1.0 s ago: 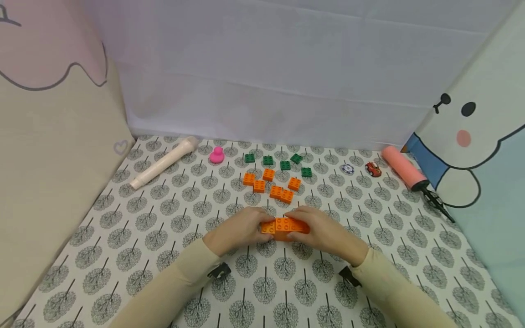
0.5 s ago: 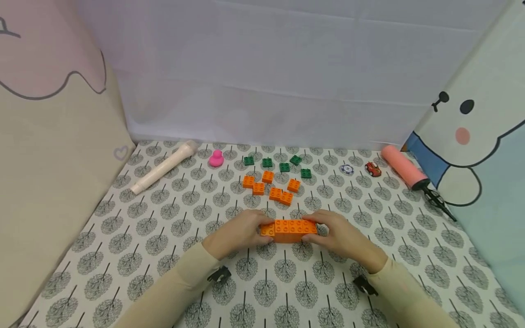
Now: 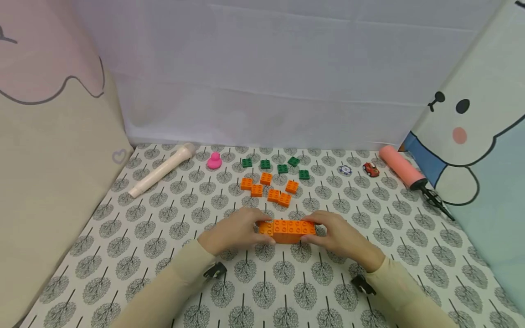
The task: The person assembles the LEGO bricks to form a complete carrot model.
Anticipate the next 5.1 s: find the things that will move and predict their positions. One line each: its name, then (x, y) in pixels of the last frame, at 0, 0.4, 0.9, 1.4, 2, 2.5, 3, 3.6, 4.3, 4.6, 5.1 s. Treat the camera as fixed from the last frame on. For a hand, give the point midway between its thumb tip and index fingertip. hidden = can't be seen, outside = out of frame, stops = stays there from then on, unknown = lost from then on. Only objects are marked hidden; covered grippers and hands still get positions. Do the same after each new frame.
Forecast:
small orange square brick: (247, 184) (247, 184) (247, 184) (244, 187) (256, 221) (265, 224) stops
left hand: (272, 228) (250, 187) (246, 184) (244, 188) (258, 222) (265, 225) (265, 227) (266, 219) (266, 228) stops

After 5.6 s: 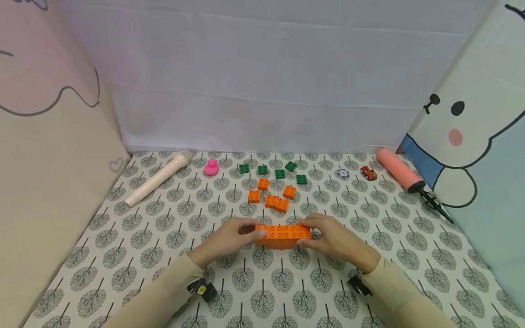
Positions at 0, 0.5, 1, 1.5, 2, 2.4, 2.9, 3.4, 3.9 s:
small orange square brick: (290, 192) (290, 192) (290, 192) (290, 192) (289, 192) (297, 191) (297, 223) (298, 226) (297, 228)
right hand: (294, 233) (294, 233) (298, 197) (289, 190) (285, 195) (295, 191) (296, 224) (295, 229) (295, 230)

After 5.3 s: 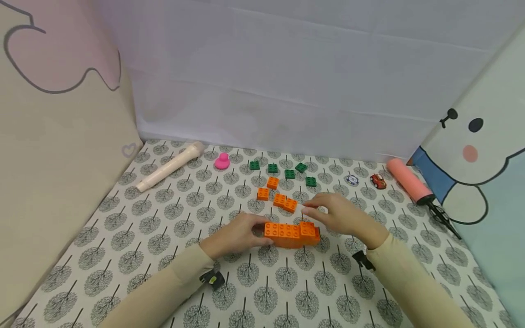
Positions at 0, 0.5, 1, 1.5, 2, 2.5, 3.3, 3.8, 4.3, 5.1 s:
small orange square brick: (290, 205) (290, 205) (290, 203) (297, 198) (292, 220) (294, 227) stops
left hand: (274, 235) (274, 237) (274, 237) (274, 237) (274, 236) (274, 236) (274, 235) (274, 236) (275, 236) (263, 191)
right hand: (300, 210) (292, 203) (289, 208) (295, 201) (290, 223) (292, 229) stops

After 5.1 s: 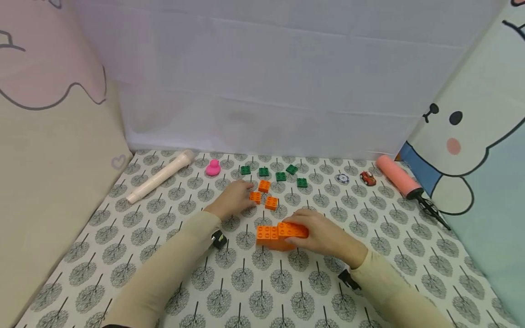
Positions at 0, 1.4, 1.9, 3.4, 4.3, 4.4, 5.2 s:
small orange square brick: (256, 198) (269, 226) stops
left hand: (254, 195) (270, 229) (271, 231) stops
right hand: (282, 232) (283, 232) (282, 232) (282, 231) (284, 223) (286, 212) (273, 203)

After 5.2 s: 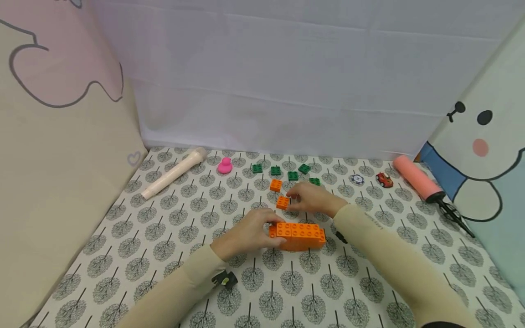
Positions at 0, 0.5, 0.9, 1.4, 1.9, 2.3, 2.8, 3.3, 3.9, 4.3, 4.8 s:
small orange square brick: (283, 202) (284, 202) (298, 204) (309, 226) stops
right hand: (284, 203) (284, 205) (298, 206) (310, 228) (308, 228) (308, 228) (307, 231) (306, 229) (301, 200) (284, 180) (278, 188)

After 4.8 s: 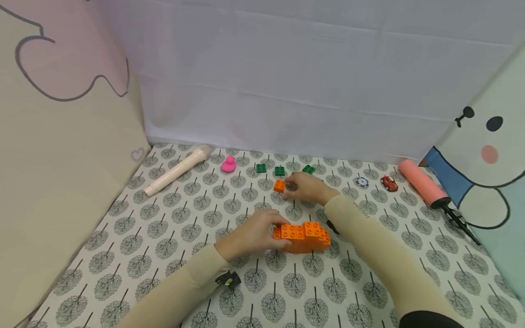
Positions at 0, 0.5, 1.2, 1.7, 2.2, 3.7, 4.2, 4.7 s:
small orange square brick: (280, 186) (282, 189) (296, 223) (297, 229) stops
right hand: (282, 188) (282, 190) (298, 224) (299, 230) (300, 230) (292, 232) (291, 231) (309, 196)

